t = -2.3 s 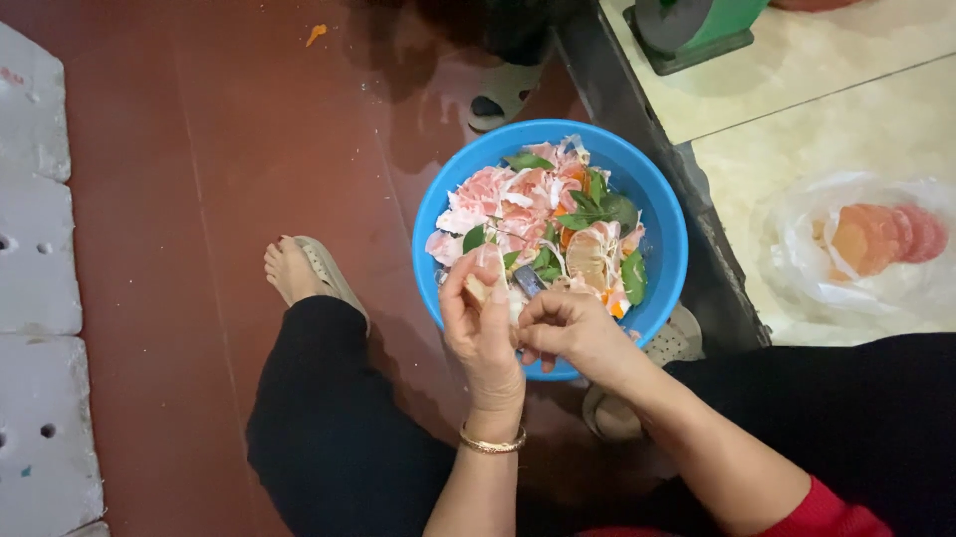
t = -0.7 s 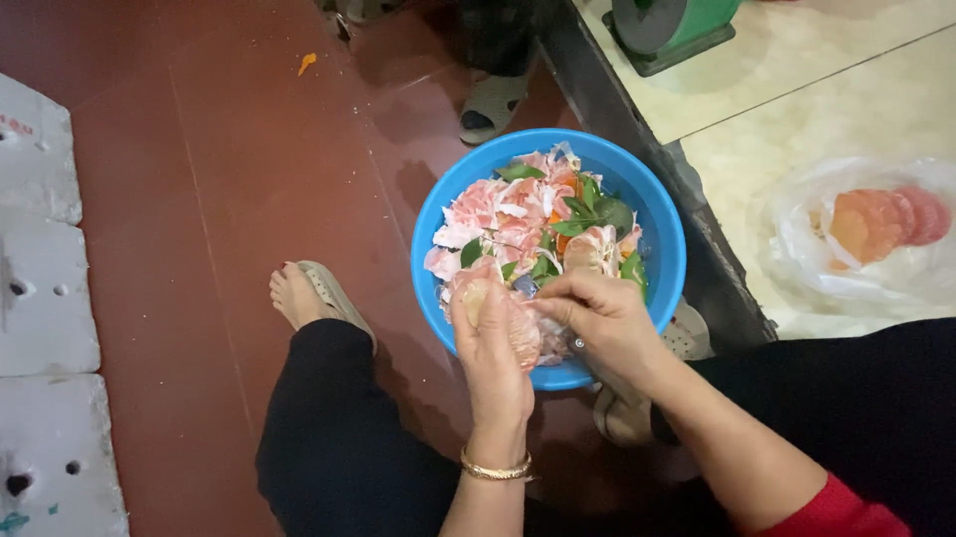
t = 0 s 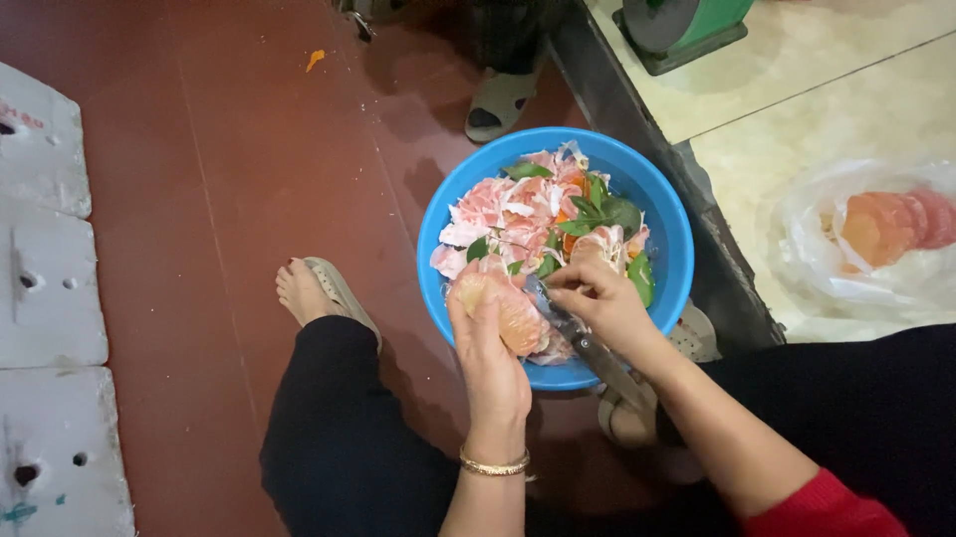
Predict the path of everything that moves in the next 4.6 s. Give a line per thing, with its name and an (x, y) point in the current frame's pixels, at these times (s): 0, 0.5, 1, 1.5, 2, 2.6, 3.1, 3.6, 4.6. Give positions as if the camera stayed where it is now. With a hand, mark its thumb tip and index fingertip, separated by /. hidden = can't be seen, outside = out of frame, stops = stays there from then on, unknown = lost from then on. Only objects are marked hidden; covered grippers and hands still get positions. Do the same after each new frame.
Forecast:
pomelo segment: (505, 312) (543, 302) (540, 313) (546, 315) (554, 321) (556, 321) (561, 325) (566, 323) (578, 322)
left hand: (489, 290)/(474, 260) (488, 292)/(511, 277) (519, 290)/(517, 274) (533, 298)/(523, 277) (544, 301)/(538, 278) (545, 299)/(540, 278) (548, 300)/(552, 278) (563, 299)/(553, 274) (575, 306)/(587, 285)
right hand: (551, 292)/(549, 279) (577, 271)/(576, 252) (567, 283)/(564, 277) (570, 284)/(564, 277) (587, 291)/(581, 291) (588, 296)/(578, 290) (590, 301)/(581, 296) (587, 303)/(580, 285) (598, 297)/(587, 289)

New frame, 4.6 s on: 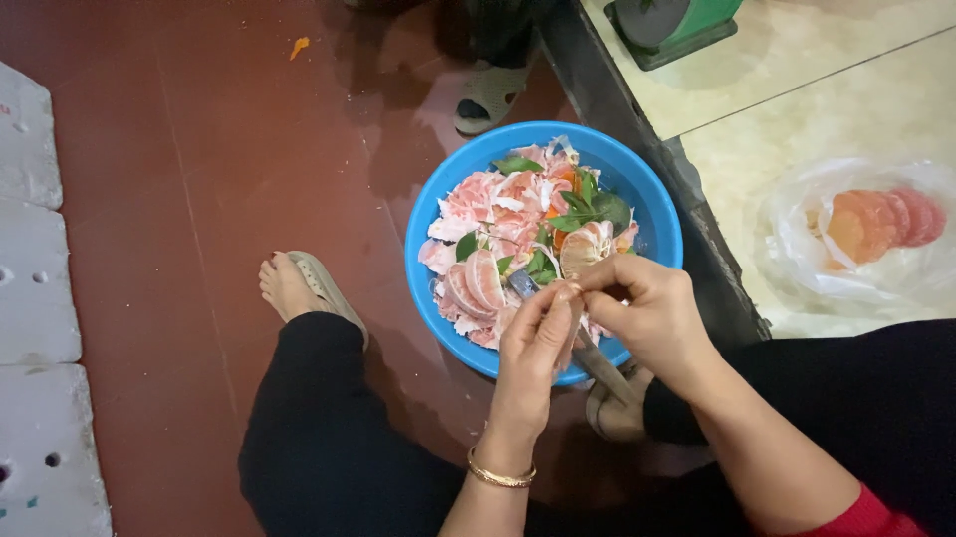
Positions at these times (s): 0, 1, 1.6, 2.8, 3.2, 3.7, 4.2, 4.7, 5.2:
pomelo segment: (565, 321) (497, 318) (489, 314) (456, 319) (464, 312) (480, 301) (499, 309) stops
left hand: (562, 304)/(573, 283) (468, 283)/(489, 279) (471, 294)/(483, 282) (422, 286)/(441, 279) (421, 291)/(451, 269) (434, 296)/(459, 263) (490, 294)/(471, 267) stops
right hand: (585, 295)/(574, 287) (569, 326)/(565, 318) (513, 335)/(514, 290) (545, 339)/(544, 324) (529, 310)/(526, 294) (493, 325)/(494, 302) (508, 308)/(509, 303) (506, 319)/(509, 299) (512, 313)/(512, 294)

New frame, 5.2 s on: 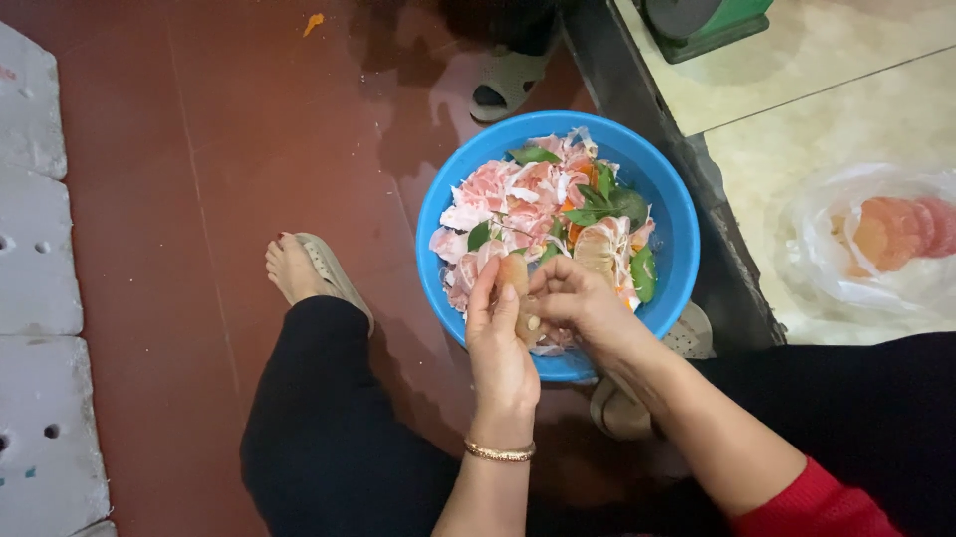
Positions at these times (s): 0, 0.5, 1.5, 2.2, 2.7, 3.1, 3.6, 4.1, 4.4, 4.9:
pomelo segment: (520, 300) (517, 297) (524, 294) (551, 302) (538, 308) (517, 314) (506, 307) (500, 305) stops
knife with wooden handle: (603, 365) (603, 365) (603, 365) (603, 365) (603, 365) (569, 325) (593, 356) (608, 421) (552, 418) (552, 401)
left hand: (514, 283)/(493, 255) (510, 282)/(491, 255) (500, 276)/(503, 254) (517, 278)/(525, 266) (516, 284)/(504, 258) (497, 279)/(506, 258) (476, 271)/(506, 262) (467, 275)/(488, 251) (459, 275)/(473, 246) (469, 278)/(484, 248)
right hand: (531, 305)/(531, 285) (536, 309)/(535, 286) (542, 290)/(543, 273) (563, 295)/(549, 284) (555, 303)/(556, 279) (579, 344)/(583, 294) (593, 343)/(581, 294) (615, 366)/(588, 291) (591, 421)/(574, 339) (588, 410)/(576, 332)

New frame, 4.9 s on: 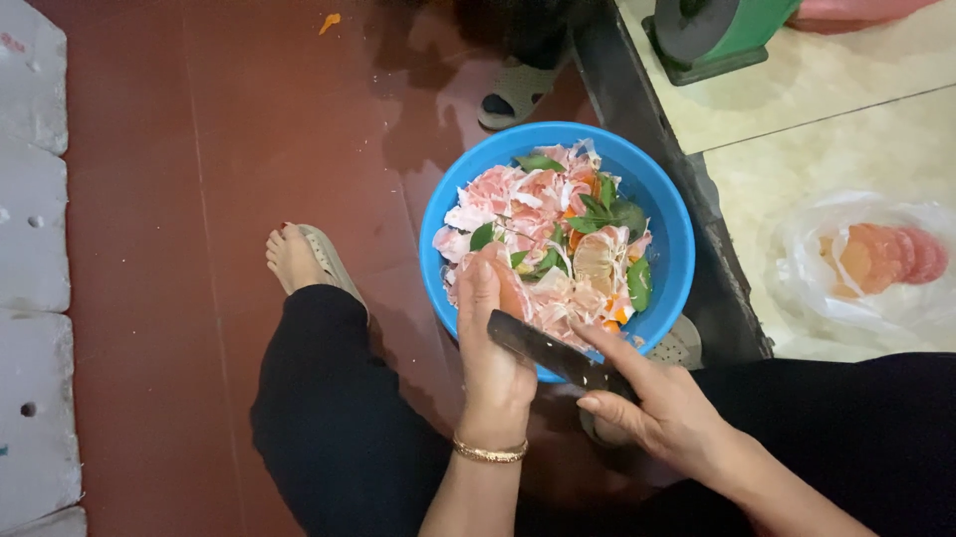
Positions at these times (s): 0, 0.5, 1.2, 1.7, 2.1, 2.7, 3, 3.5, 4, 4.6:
pomelo segment: (506, 298) (510, 302) (514, 303) (522, 305) (522, 306) (538, 315) (539, 321) (531, 310) (529, 308) (520, 302)
knife with wooden handle: (575, 367) (575, 369) (568, 365) (550, 359) (539, 352) (576, 335) (666, 285) (573, 373) (571, 370) (569, 364)
left hand: (482, 267)/(495, 241) (484, 269)/(497, 245) (493, 272)/(510, 256) (509, 271)/(530, 257) (513, 275)/(535, 258) (520, 277)/(543, 256) (522, 282)/(554, 265) (519, 277)/(548, 261) (519, 282)/(542, 267) (517, 285)/(534, 274)
right hand: (588, 403)/(579, 329) (599, 404)/(577, 330) (591, 400)/(569, 326) (566, 397)/(557, 325) (557, 394)/(552, 326) (593, 365)/(560, 335) (692, 295)/(661, 295) (579, 420)/(578, 327) (575, 420)/(583, 331) (572, 413)/(575, 328)

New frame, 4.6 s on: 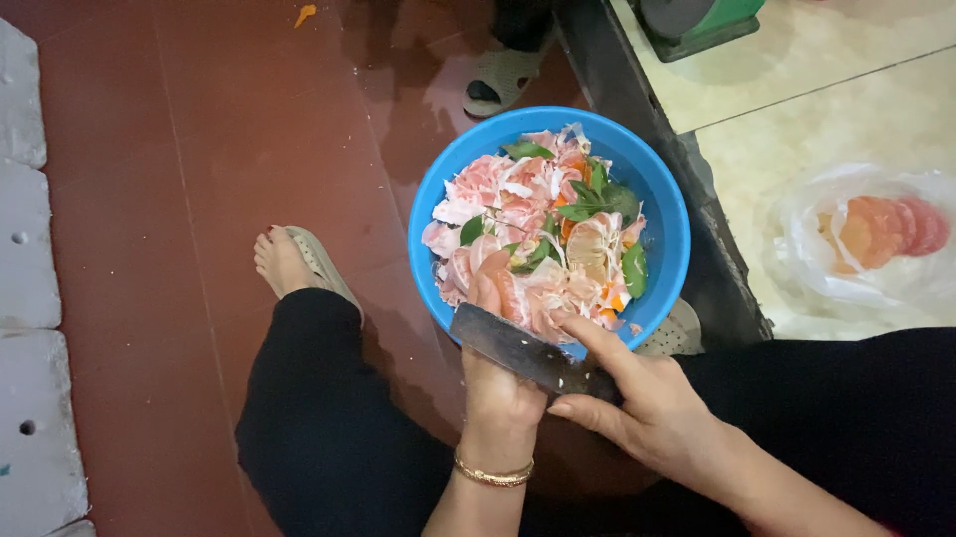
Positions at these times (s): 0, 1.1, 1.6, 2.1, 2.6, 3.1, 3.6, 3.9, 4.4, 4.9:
pomelo segment: (505, 298) (511, 296) (522, 323) (508, 302) (508, 301) (526, 314) (514, 313) (518, 310) (522, 311) (539, 322)
knife with wooden handle: (548, 367) (544, 353) (591, 340) (554, 367) (545, 360) (575, 373) (556, 382) (555, 367) (562, 372) (595, 373)
left hand: (500, 281)/(518, 269) (505, 291)/(517, 288) (489, 285)/(520, 253) (492, 289)/(499, 255) (501, 302)/(504, 263) (486, 299)/(514, 283) (480, 300)/(503, 263) (499, 306)/(522, 272) (513, 304)/(537, 277) (527, 304)/(552, 280)
right hand: (563, 409)/(563, 321) (564, 394)/(551, 320) (606, 387)/(596, 283) (568, 408)/(548, 325) (560, 403)/(544, 329) (606, 413)/(568, 326) (571, 422)/(561, 335) (566, 409)/(558, 315) (574, 415)/(563, 324) (616, 401)/(571, 340)

